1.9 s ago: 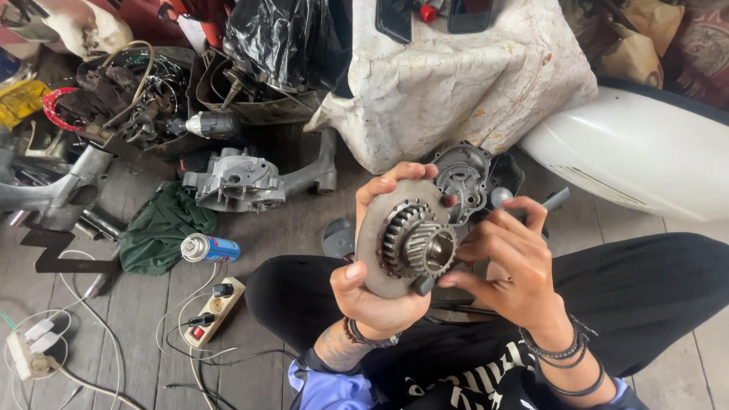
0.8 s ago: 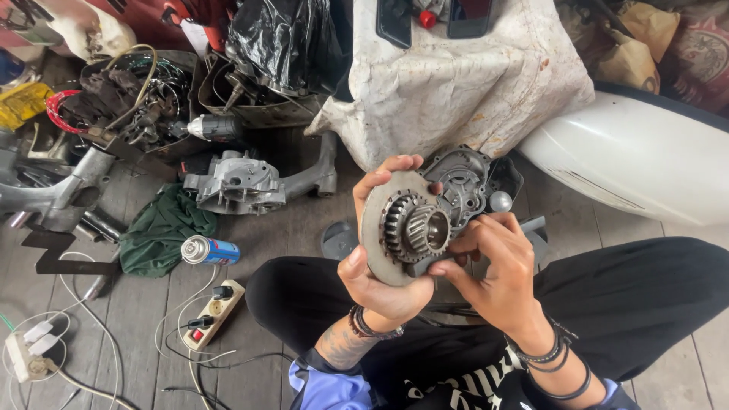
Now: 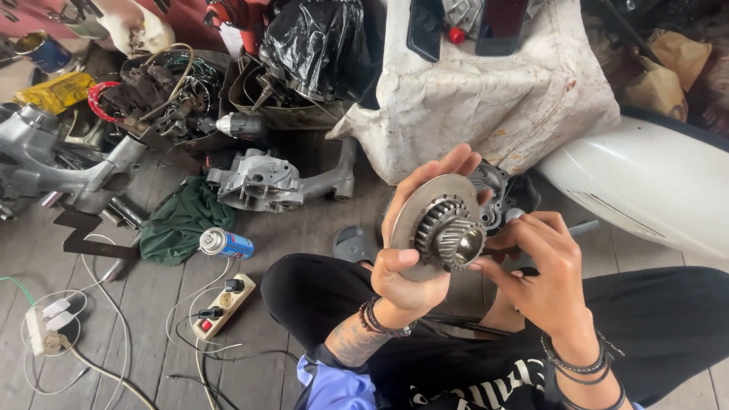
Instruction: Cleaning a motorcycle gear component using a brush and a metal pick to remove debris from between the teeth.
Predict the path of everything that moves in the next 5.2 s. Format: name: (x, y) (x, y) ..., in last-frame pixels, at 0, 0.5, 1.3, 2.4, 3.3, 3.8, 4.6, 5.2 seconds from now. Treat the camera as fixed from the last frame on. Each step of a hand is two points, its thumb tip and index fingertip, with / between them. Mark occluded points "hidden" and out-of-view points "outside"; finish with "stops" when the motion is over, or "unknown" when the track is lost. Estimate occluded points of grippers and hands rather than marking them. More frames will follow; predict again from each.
metal gear with round backing plate: (439, 229) (465, 246) (478, 254) (474, 253) (476, 260) (477, 264) (483, 271) (477, 261)
dark flat metal pick tool: (494, 253) (512, 235) (502, 224) (513, 226) (498, 224) (496, 227) (505, 226) (496, 234)
left hand: (412, 257)/(439, 164) (438, 287)/(467, 190) (451, 298)/(488, 210) (442, 294)/(483, 207) (449, 302)/(484, 219) (451, 307)/(484, 227) (453, 312)/(486, 232) (446, 302)/(485, 220)
right hand: (470, 266)/(493, 251) (503, 240)/(515, 231) (498, 237)/(508, 250) (504, 233)/(514, 226) (504, 234)/(515, 245) (499, 240)/(513, 254) (510, 236)/(522, 247) (497, 252)/(509, 265)

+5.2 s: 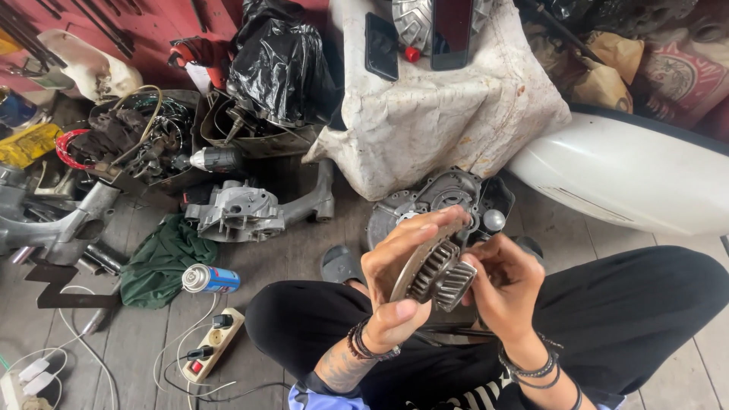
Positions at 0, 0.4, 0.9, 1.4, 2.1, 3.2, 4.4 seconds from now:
dark flat metal pick tool: (462, 240) (463, 240) (470, 231) (460, 234) (454, 242) (464, 235) (479, 225)
left hand: (411, 312)/(437, 230) (406, 311)/(435, 230) (412, 310)/(440, 228) (405, 308)/(425, 230) (396, 301)/(409, 229) (397, 304)/(422, 228) (420, 297)/(452, 220)
right hand: (465, 258)/(478, 269) (465, 252)/(475, 252) (475, 240)/(484, 245) (465, 246)/(478, 257) (460, 253)/(473, 267) (468, 252)/(483, 266) (472, 238)/(486, 227)

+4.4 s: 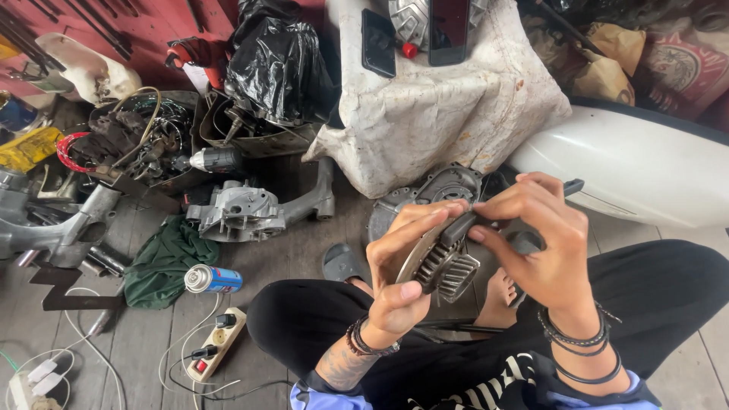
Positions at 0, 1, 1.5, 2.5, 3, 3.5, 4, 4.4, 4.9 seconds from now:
metal gear with round backing plate: (442, 260) (465, 261) (461, 271) (458, 280) (461, 282) (459, 283) (459, 288) (459, 284) (460, 278)
dark flat metal pick tool: (476, 220) (496, 218) (493, 237) (490, 243) (490, 248) (488, 248) (486, 251) (489, 247) (494, 233)
left hand: (416, 295)/(447, 216) (447, 257)/(483, 212) (451, 270)/(488, 221) (438, 270)/(489, 225) (447, 273)/(488, 222) (447, 273)/(486, 223) (442, 271)/(488, 222) (433, 260)/(490, 220) (426, 287)/(479, 235)
right hand: (470, 233)/(483, 222) (475, 243)/(509, 200) (462, 264)/(499, 229) (464, 268)/(501, 237) (465, 264)/(500, 240) (467, 256)/(499, 240) (463, 265)/(493, 245) (467, 255)/(499, 239) (477, 243)/(508, 225)

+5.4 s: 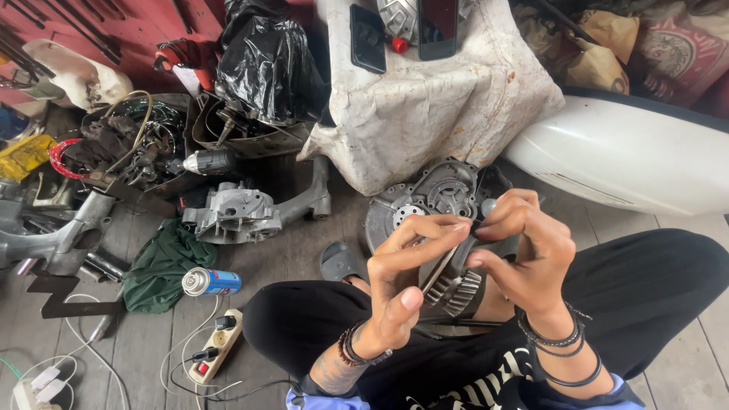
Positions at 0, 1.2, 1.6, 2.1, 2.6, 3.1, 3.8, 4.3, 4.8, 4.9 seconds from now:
metal gear with round backing plate: (449, 280) (445, 275) (433, 268) (426, 256) (446, 244) (472, 254) (471, 264) (473, 266) (465, 267) (464, 268)
dark flat metal pick tool: (470, 243) (461, 232) (449, 230) (450, 224) (472, 206) (495, 216) (508, 232) (513, 232) (509, 226) (503, 242)
left hand: (420, 295)/(467, 238) (420, 299)/(457, 234) (398, 285)/(440, 227) (386, 281)/(419, 225) (439, 262)/(454, 187) (461, 271)/(493, 208) (468, 284)/(501, 228) (468, 291)/(501, 227) stops
right hand: (461, 261)/(484, 245) (460, 240)/(478, 242) (451, 237)/(471, 242) (449, 232)/(449, 232) (475, 210)/(467, 216) (484, 231)/(499, 199) (486, 251)/(512, 232) (485, 248)/(518, 228) (486, 242)/(519, 224) (478, 260)/(512, 238)

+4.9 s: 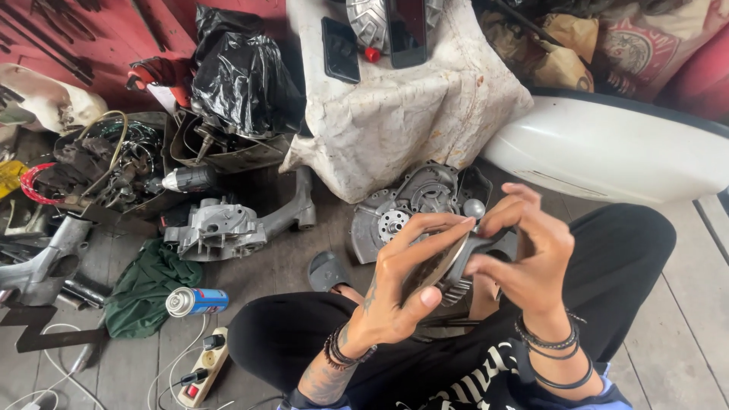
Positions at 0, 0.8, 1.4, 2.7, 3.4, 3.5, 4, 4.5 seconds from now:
metal gear with round backing plate: (441, 271) (439, 278) (440, 281) (439, 284) stops
left hand: (441, 296)/(470, 230) (433, 308)/(467, 231) (423, 314)/(462, 238) (422, 312)/(462, 246) (417, 310)/(460, 243) (423, 309)/(462, 242) (419, 312)/(461, 244) (418, 313)/(461, 246)
right hand: (458, 262)/(489, 238) (466, 245)/(485, 233) (460, 245)/(471, 233) (461, 251)/(477, 236) (455, 254)/(473, 237) (464, 244)/(479, 232) (456, 251)/(473, 236) (469, 242)/(479, 229)

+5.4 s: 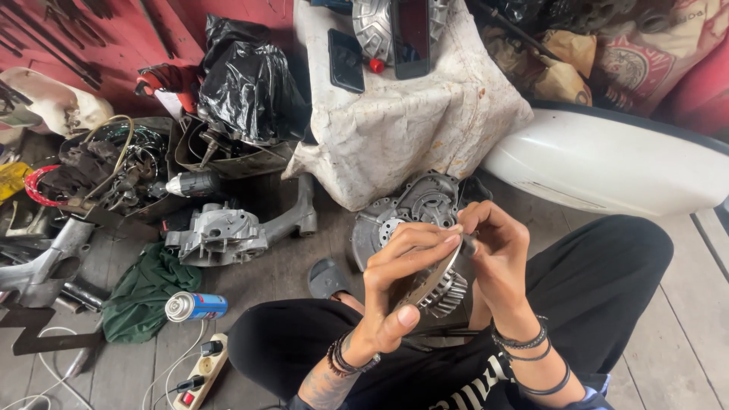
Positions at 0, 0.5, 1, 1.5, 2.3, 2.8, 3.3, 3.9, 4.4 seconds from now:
metal gear with round backing plate: (436, 282) (439, 283) (438, 282) (438, 282) (439, 281) (425, 263) (423, 256) (415, 238) (414, 201)
dark flat metal pick tool: (469, 243) (473, 241) (468, 245) (468, 242) (470, 241) (470, 241) (467, 230) (461, 219) (468, 168)
left hand: (420, 316)/(460, 246) (419, 311)/(461, 247) (418, 312)/(460, 247) (420, 310)/(461, 243) (416, 312)/(461, 246) (387, 274)/(445, 226) (380, 255)/(450, 223) (371, 213)/(422, 203) (381, 177)/(417, 176)
right hand: (459, 246)/(466, 237) (465, 240)/(472, 235) (459, 252)/(465, 239) (460, 242)/(466, 236) (457, 245)/(464, 239) (451, 245)/(472, 238) (472, 229)/(478, 240) (462, 220)/(475, 217) (445, 173)/(451, 167)

